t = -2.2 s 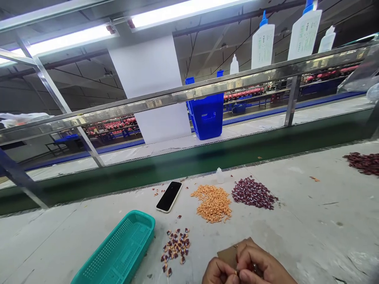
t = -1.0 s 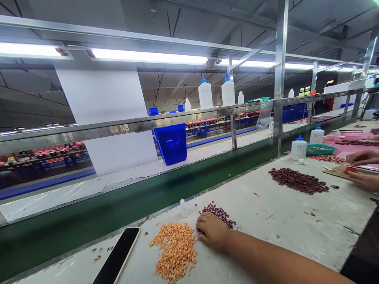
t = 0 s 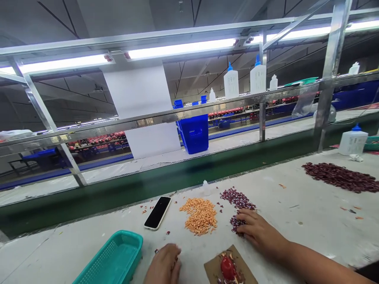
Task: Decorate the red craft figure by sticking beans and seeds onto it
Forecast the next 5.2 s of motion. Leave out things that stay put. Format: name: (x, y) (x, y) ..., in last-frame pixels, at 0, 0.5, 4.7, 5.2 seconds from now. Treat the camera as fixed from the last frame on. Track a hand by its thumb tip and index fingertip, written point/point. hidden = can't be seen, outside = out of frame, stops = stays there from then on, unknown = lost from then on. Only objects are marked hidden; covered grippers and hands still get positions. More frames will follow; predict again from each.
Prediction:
pile of purple beans: (238, 205) (240, 203) (237, 213) (237, 213)
pile of orange seeds: (200, 215) (203, 211) (203, 223) (203, 223)
left hand: (179, 262)/(182, 253) (213, 232)/(207, 215) outside outside
right hand: (244, 233)/(238, 235) (244, 235)/(242, 242) unknown

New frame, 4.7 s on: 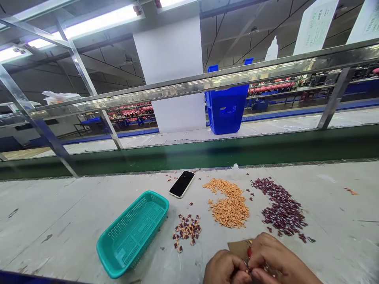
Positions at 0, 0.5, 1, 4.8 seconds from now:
small purple bean and seed piece: (248, 271) (248, 272) (217, 242) hidden
left hand: (245, 279)/(245, 276) (244, 277)/(246, 275) (210, 243)/(214, 247) (203, 240)/(208, 243)

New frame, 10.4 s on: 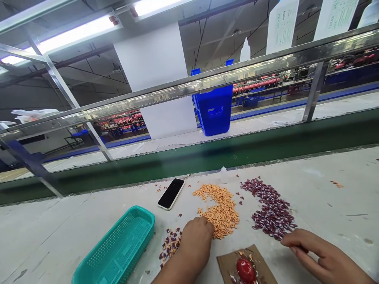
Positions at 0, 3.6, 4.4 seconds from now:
left hand: (207, 233)/(211, 235) (193, 250)/(190, 253) (213, 242)/(217, 244)
right hand: (287, 244)/(282, 246) (278, 240)/(272, 241) (290, 244)/(290, 251)

